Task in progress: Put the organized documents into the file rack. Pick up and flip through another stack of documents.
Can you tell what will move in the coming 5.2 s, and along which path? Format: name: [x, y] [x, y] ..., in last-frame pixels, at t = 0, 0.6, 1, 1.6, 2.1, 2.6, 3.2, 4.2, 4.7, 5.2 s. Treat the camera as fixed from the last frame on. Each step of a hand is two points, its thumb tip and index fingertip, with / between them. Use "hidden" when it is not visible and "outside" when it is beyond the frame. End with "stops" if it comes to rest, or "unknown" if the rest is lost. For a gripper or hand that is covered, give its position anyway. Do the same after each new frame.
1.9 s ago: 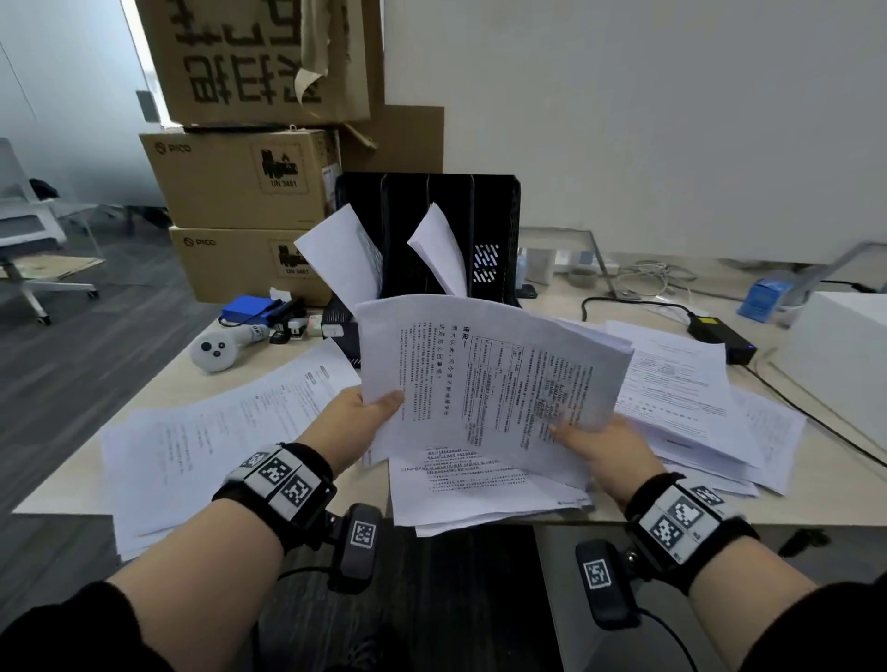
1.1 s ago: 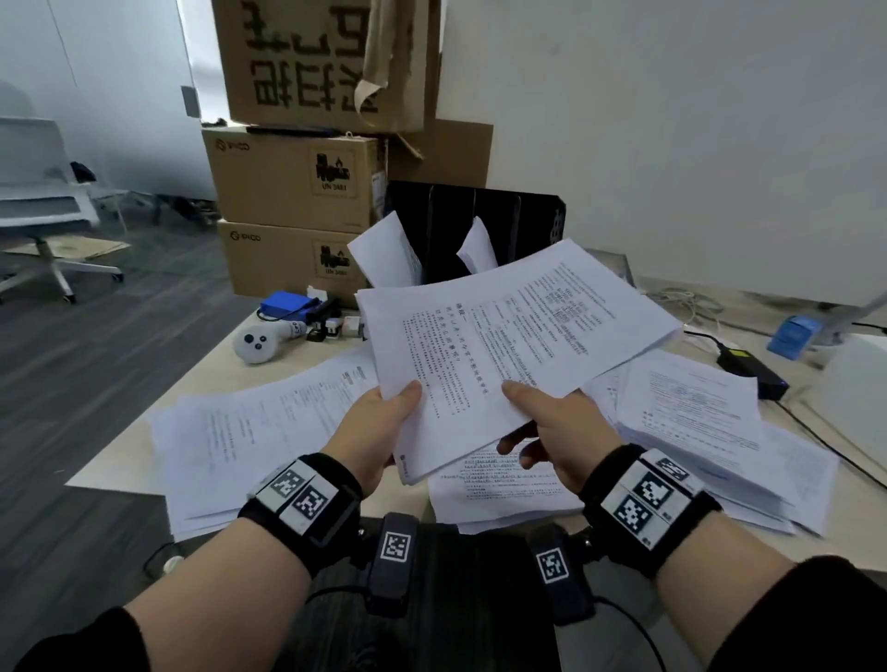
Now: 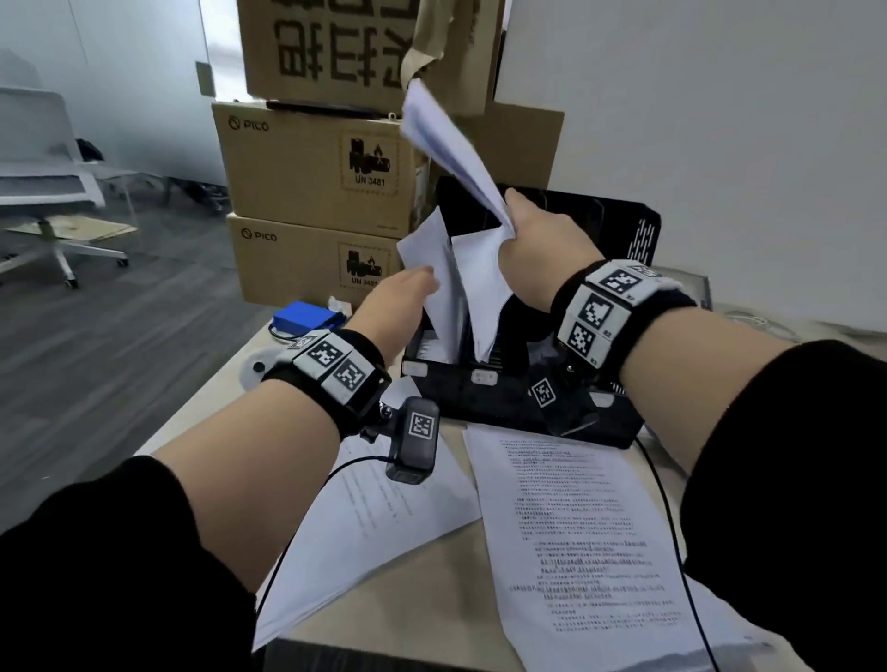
stack of printed papers: [468, 194] [435, 236] [457, 232] [458, 266] [431, 273] stops
stack of printed papers with tables: [810, 488] [810, 488] [810, 488] [810, 488] [810, 488] [810, 488] [810, 488] [784, 496] [803, 468] [825, 561]
single printed sheet with tables: [806, 473] [806, 473] [806, 473] [806, 473] [806, 473] [806, 473] [806, 473] [776, 488] [786, 467] [791, 556]
left hand: [433, 277]/[432, 268] [452, 270]/[466, 266] [462, 267]/[494, 237] [471, 288]/[472, 246] [481, 333]/[491, 327] [809, 559]/[825, 564] [783, 523]/[762, 479] [749, 515]/[720, 488] [747, 542]/[770, 507] [798, 612]/[825, 574]
right hand: [516, 240]/[510, 197] [464, 261]/[448, 252] [474, 268]/[461, 260] [463, 310]/[474, 310] [508, 343]/[503, 327] [876, 574]/[865, 604] outside outside outside outside

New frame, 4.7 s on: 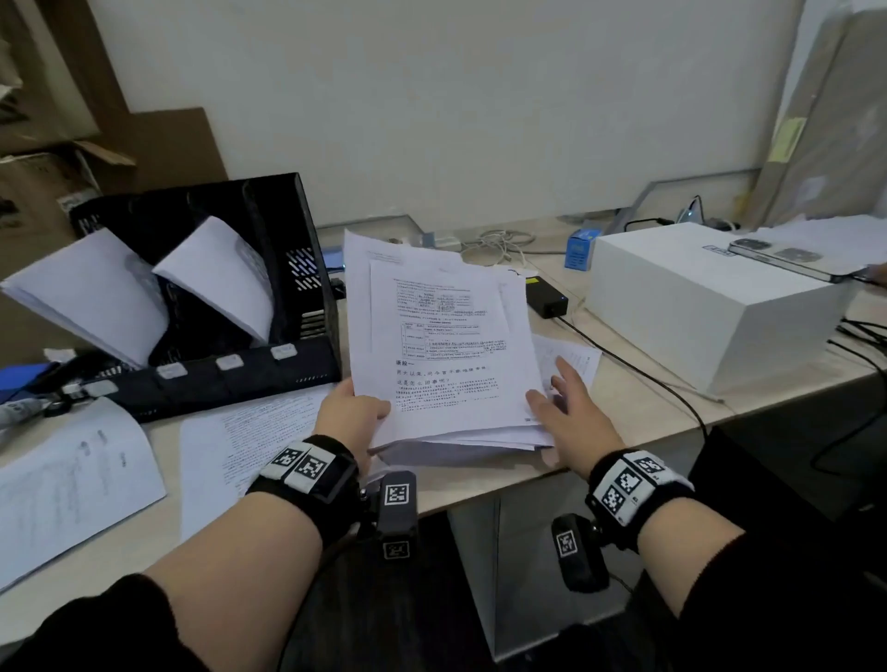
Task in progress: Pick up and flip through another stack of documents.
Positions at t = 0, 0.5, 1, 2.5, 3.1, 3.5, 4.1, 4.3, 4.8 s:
stack of printed papers with tables: [441, 344] [448, 403] [400, 390] [331, 404] [290, 391] [259, 380] [197, 372] [241, 386] [348, 383]
single printed sheet with tables: [450, 346] [446, 412] [390, 409] [501, 325] [551, 360] [499, 379] [435, 373] [448, 372] [513, 394]
bunch of printed math worksheets: hidden hidden hidden [328, 393] [293, 386] [258, 362] [192, 353] [241, 363] [348, 374]
left hand: [383, 415]/[391, 383] [375, 449]/[389, 415] [314, 444]/[327, 433] [244, 451]/[267, 444] [187, 450]/[204, 445] [155, 439]/[171, 431] [103, 440]/[115, 438] [132, 445]/[147, 441] [245, 427]/[263, 426]
right hand: [526, 391]/[553, 361] [503, 442]/[488, 411] [445, 439]/[452, 412] [528, 407]/[517, 403] [571, 434]/[553, 423] [553, 419]/[540, 413] [502, 414]/[487, 408] [509, 414]/[499, 403] [581, 403]/[580, 394]

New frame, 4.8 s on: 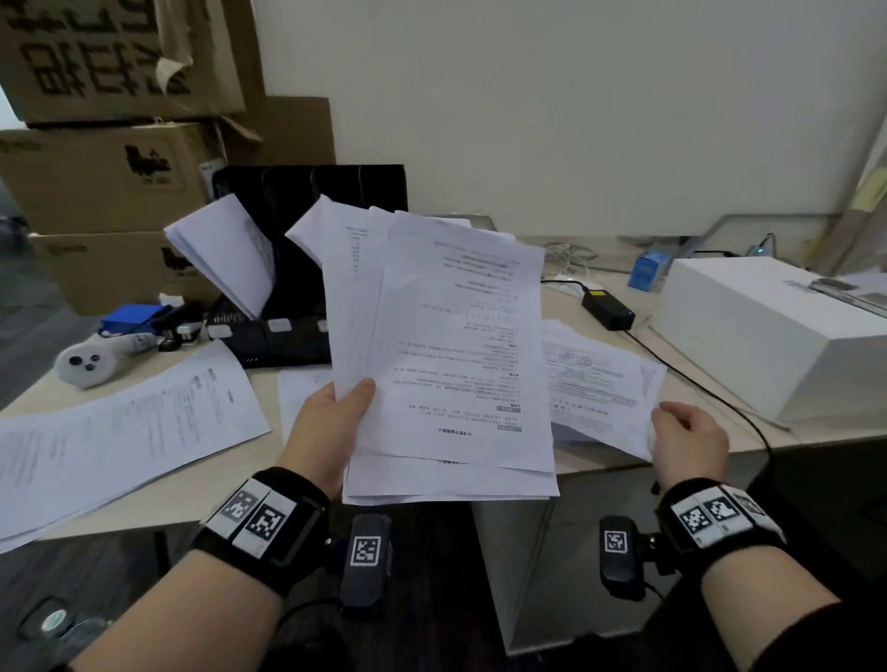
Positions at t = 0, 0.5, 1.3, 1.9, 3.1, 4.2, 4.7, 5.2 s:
stack of printed papers with tables: [441, 358] [459, 358] [384, 353] [356, 348] [367, 362] [393, 349] [386, 355] [363, 362]
bunch of printed math worksheets: [457, 346] [506, 341] [521, 324] [524, 335] [433, 341] [532, 305] [514, 311] [444, 349]
left hand: [368, 377]/[377, 380] [390, 379]/[400, 382] [328, 381]/[340, 382] [289, 377]/[302, 381] [356, 384]/[310, 326] [345, 358]/[353, 355] [349, 354]/[355, 353] [343, 356]/[367, 365]
right hand: [659, 407]/[657, 400] [541, 414]/[559, 429] [596, 401]/[580, 399] [593, 394]/[595, 367] [524, 407]/[511, 400] [581, 386]/[571, 381] [572, 381]/[561, 376] [530, 406]/[523, 401]

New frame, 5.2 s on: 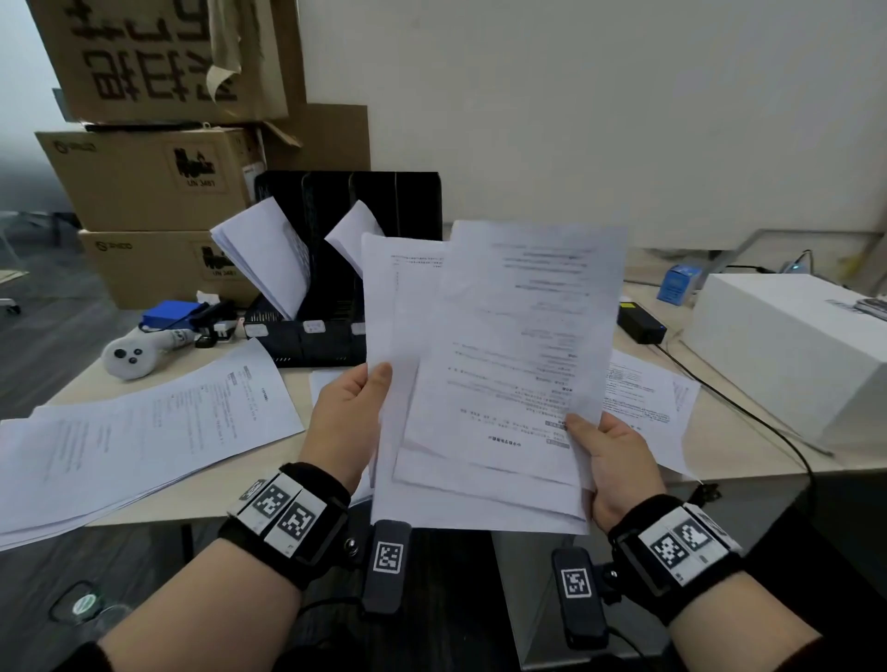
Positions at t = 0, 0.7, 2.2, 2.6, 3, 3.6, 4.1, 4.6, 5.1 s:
stack of printed papers with tables: [402, 367] [409, 340] [447, 347] [463, 273] [501, 267] [519, 394] [470, 406] [448, 370] [424, 328]
single printed sheet with tables: [651, 402] [651, 402] [651, 402] [651, 402] [704, 415] [853, 392] [616, 449] [546, 410] [437, 322]
bunch of printed math worksheets: [513, 360] [535, 353] [583, 355] [654, 341] [608, 342] stops
left hand: [382, 360]/[406, 370] [396, 367]/[413, 364] [446, 364]/[461, 360] [432, 309]/[449, 297] [468, 304]/[480, 292] [462, 404]/[473, 387] [482, 455]/[480, 433] [413, 398]/[424, 379] [356, 318]/[376, 323]
right hand: [565, 418]/[557, 412] [581, 412]/[576, 396] [630, 402]/[632, 389] [677, 382]/[683, 375] [608, 461]/[613, 440] [672, 393]/[657, 386] [560, 492]/[528, 488] [562, 411]/[564, 392] [503, 331]/[494, 345]

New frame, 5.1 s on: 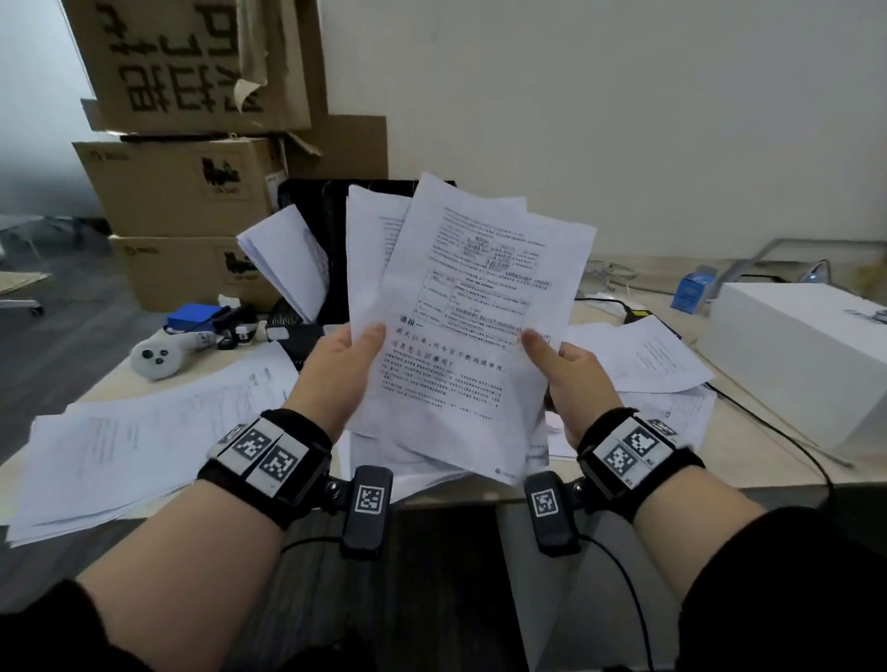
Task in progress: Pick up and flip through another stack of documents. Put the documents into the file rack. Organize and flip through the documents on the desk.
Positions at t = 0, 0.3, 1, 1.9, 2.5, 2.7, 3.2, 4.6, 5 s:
stack of printed papers with tables: [443, 333] [423, 302] [405, 378] [356, 239] [271, 187] [277, 214] [294, 210] [294, 257] [294, 257]
single printed sheet with tables: [471, 326] [427, 298] [404, 378] [348, 239] [265, 187] [271, 213] [291, 209] hidden hidden
left hand: [378, 322]/[397, 327] [382, 358]/[377, 330] [345, 367]/[357, 345] [265, 322]/[271, 311] [272, 265]/[277, 243] [274, 267]/[291, 236] [267, 253]/[284, 218] [282, 291]/[290, 284] [448, 351]/[465, 354]
right hand: [521, 336]/[512, 350] [471, 335]/[471, 329] [431, 376]/[426, 375] [369, 229]/[359, 199] [296, 235]/[306, 192] [289, 254]/[295, 221] [285, 275]/[298, 264] [329, 302]/[327, 313] [512, 353]/[512, 374]

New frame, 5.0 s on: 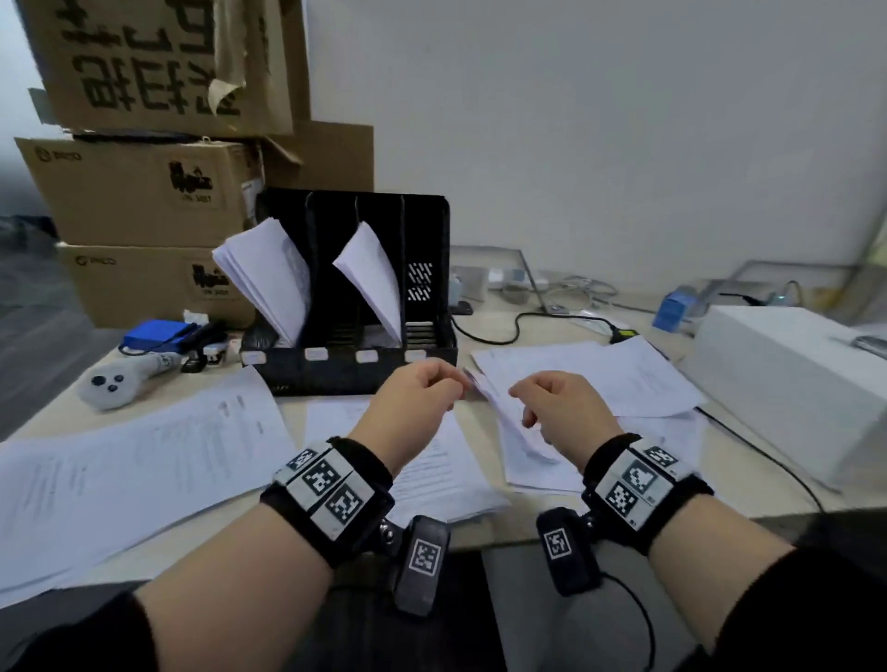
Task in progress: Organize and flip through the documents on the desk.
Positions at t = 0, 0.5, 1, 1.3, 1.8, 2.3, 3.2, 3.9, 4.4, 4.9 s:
bunch of printed math worksheets: [596, 377] [596, 377] [596, 377] [596, 377] [596, 377] [581, 376] [609, 430] [558, 442] [574, 466] [557, 508]
left hand: [453, 386]/[471, 391] [547, 451]/[540, 420] [553, 446]/[557, 448] [563, 430]/[570, 427] [579, 438]/[539, 379] [541, 414]/[532, 409] [549, 430]/[552, 391] [525, 465]/[544, 457] [519, 448]/[539, 438] [485, 470]/[505, 472]
right hand: [518, 386]/[517, 408] [664, 495]/[653, 474] [626, 489]/[614, 462] [625, 470]/[620, 459] [625, 473]/[616, 460] [624, 473]/[614, 454] [643, 474]/[625, 463] [575, 532]/[568, 485] [646, 457]/[660, 426] [647, 473]/[632, 464]

